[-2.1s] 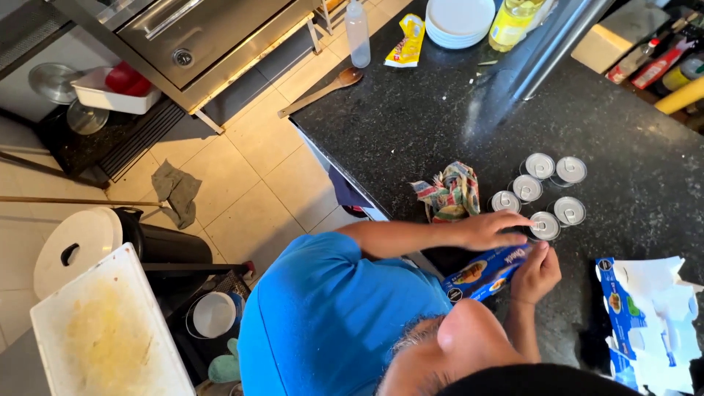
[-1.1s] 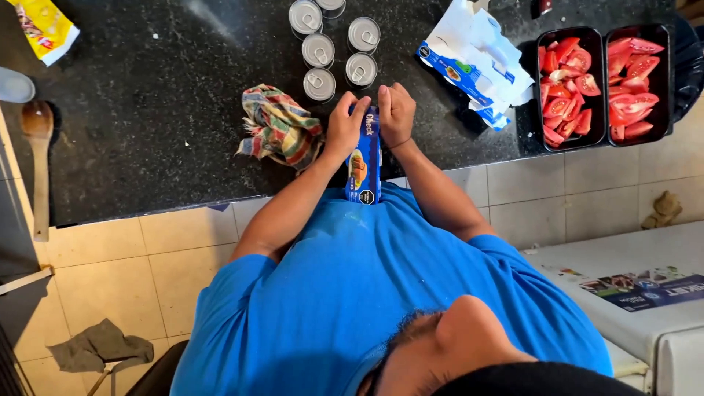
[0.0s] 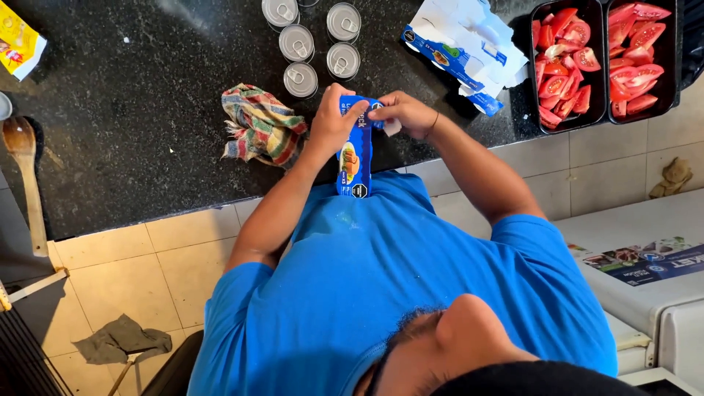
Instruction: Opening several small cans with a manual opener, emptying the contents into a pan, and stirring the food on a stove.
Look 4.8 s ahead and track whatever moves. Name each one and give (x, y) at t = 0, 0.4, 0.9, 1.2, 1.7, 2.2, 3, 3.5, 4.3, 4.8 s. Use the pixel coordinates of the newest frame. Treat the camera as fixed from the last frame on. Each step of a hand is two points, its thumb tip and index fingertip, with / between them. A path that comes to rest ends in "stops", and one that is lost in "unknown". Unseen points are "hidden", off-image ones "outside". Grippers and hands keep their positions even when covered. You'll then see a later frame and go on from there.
blue cardboard can box: (354, 151) (358, 135) (347, 130) (348, 128) (339, 117) (308, 135) (325, 166) (338, 143) (357, 155) (341, 163)
torn cardboard end flap: hidden (387, 102) (378, 91) (385, 98) (394, 95) (441, 80) (440, 83) (432, 81) stops
small silver can: hidden hidden hidden hidden hidden (369, 122) (327, 96) stops
left hand: (366, 101)/(351, 96) (344, 102)/(358, 105) (358, 98)/(350, 98) (369, 103)/(337, 95) (360, 111)/(327, 63) (264, 102)/(299, 93) (320, 164)/(338, 153) (325, 130)/(331, 164) (344, 139)/(349, 169) (336, 138)/(341, 144)
right hand: (366, 116)/(377, 122) (371, 107)/(382, 100) (364, 100)/(384, 98) (389, 99)/(406, 90) (393, 93)/(394, 81) (382, 122)/(385, 88) (407, 96)/(400, 86) (342, 150)/(361, 131) (366, 161)/(380, 152) (334, 162)/(359, 160)

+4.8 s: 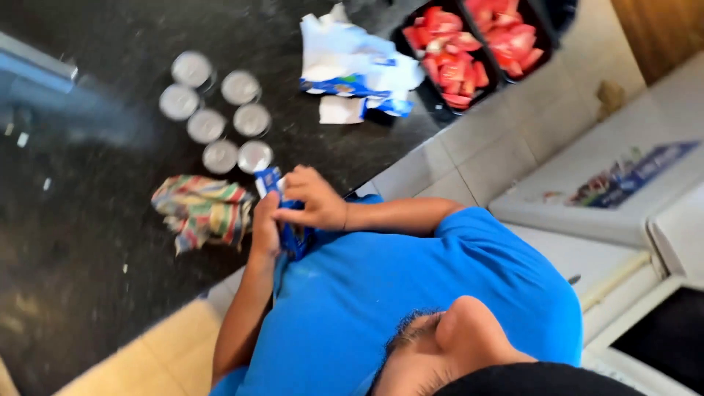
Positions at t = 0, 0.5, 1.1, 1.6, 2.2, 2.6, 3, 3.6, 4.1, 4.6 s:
blue cardboard can box: (286, 215) (292, 205) (323, 196) (346, 181) (349, 179) (333, 146) (318, 124) (321, 84) (330, 72) (325, 92)
small silver can: hidden hidden hidden hidden (344, 163) (329, 135) (321, 111) (329, 76) (339, 65) (311, 69)
left hand: (276, 193)/(285, 195) (280, 184)/(296, 203) (309, 174)/(324, 176) (330, 169)/(337, 170) (334, 158)/(339, 164) (335, 131)/(326, 134) (327, 115)/(322, 127) (333, 83)/(318, 100) (339, 68)/(336, 93) (302, 64)/(313, 76)
right hand: (272, 220)/(296, 208) (290, 217)/(304, 202) (328, 208)/(339, 197) (360, 190)/(355, 171) (393, 172)/(386, 175) (365, 178)/(343, 155) (349, 170)/(336, 136) (333, 150)/(337, 108) (331, 134)/(346, 99) (336, 121)/(354, 116)

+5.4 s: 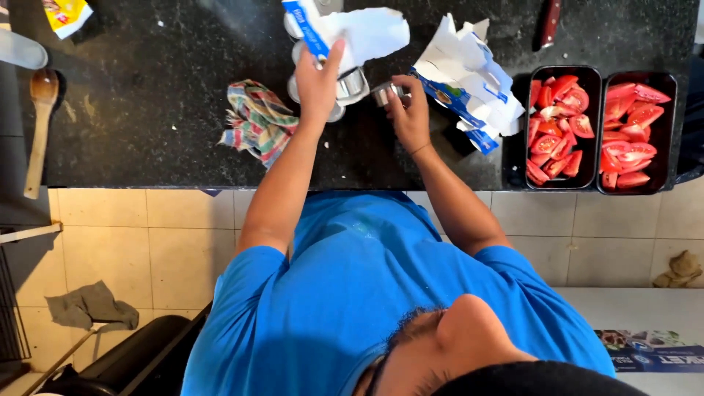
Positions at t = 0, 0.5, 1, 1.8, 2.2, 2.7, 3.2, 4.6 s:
blue cardboard can box: (336, 46) (321, 54) (327, 64) (355, 131) (353, 142) (327, 145) (245, 89) (410, 130)
flattened blue and white carton: (468, 82) (468, 82) (468, 82) (468, 82) (468, 82) (468, 82) (468, 82) (452, 93)
small silver can: (387, 95) (352, 98) (356, 99) (362, 101) stops
small silver can: (351, 85) (336, 102) (320, 120) hidden hidden (328, 169) (359, 158) (351, 146)
left hand: (337, 44)/(335, 41) (315, 61)/(314, 45) (330, 62)/(318, 72) (345, 134)/(354, 105) (332, 178)/(346, 137) (306, 172)/(319, 143) (222, 90)/(223, 88) (390, 135)/(390, 133)
right hand: (389, 93)/(390, 86) (334, 106)/(327, 92) (326, 128)/(330, 110) (346, 167)/(356, 150) (349, 167)/(359, 155) (333, 173)/(344, 158) (368, 154)/(373, 142) (487, 67)/(493, 66)

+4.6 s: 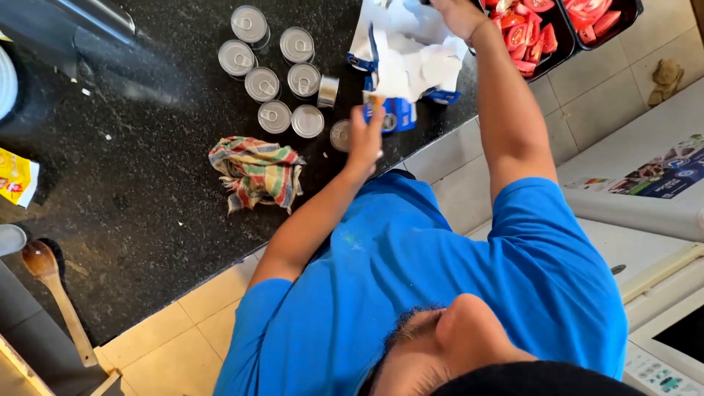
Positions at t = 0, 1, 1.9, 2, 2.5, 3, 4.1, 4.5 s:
blue cardboard can box: (394, 93) (516, 46) (649, 2) outside outside outside outside hidden
flattened blue and white carton: (407, 38) (605, 12) outside outside outside outside hidden hidden
torn cardboard end flap: (389, 79) (389, 79) (406, 1) (406, 26) (391, 92) (549, 26) hidden hidden
left hand: (381, 108)/(377, 106) (563, 85)/(548, 53) (504, 27)/outside (508, 43)/outside (468, 61)/(466, 47) outside (611, 112)/(603, 108) (549, 206)/(535, 204)
right hand: outside (559, 67)/(578, 32) outside outside outside outside outside outside/(683, 163)

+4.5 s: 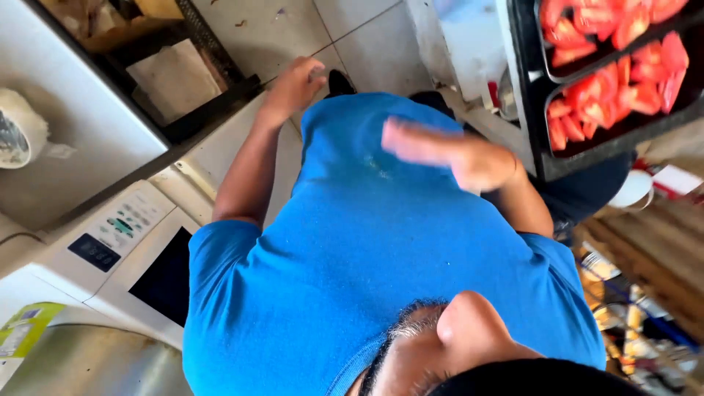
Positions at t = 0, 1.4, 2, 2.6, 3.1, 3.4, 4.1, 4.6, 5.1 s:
left hand: (325, 78)/(326, 68) outside outside outside unknown
right hand: (443, 161)/(399, 137) outside unknown

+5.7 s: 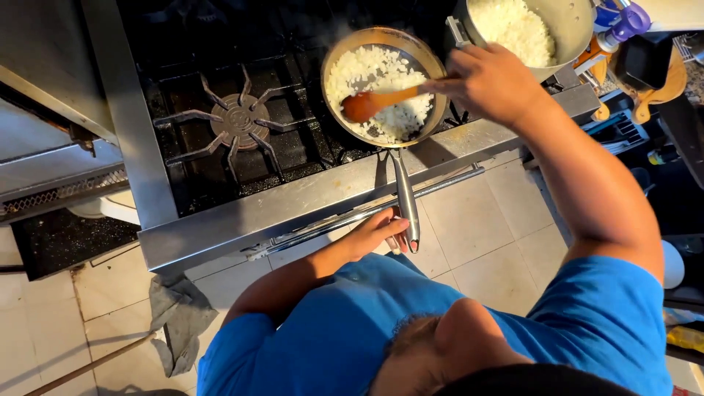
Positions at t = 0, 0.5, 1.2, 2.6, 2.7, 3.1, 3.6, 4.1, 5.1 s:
wooden spoon: (401, 96) (445, 79) (427, 57) (428, 72) (410, 83) (435, 101) (420, 103) (411, 103) hidden
frying pan with chopped onions: (384, 88) (381, 84) (381, 84) (387, 82) (386, 81) (386, 82) (384, 80) (371, 77) hidden
left hand: (408, 220)/(405, 229) (411, 215)/(418, 221) (412, 218)/(421, 227) (421, 219)/(420, 231) (425, 224)/(422, 234) (424, 229)/(412, 247) (417, 226)/(414, 232) (373, 270)/(381, 267) outside
right hand: (443, 86)/(420, 77) (476, 76)/(462, 72) (473, 85)/(453, 62) (466, 95)/(450, 91) (452, 104)/(431, 95) (481, 128)/(470, 118) (448, 126)/(449, 114) (482, 253)/(479, 251) outside

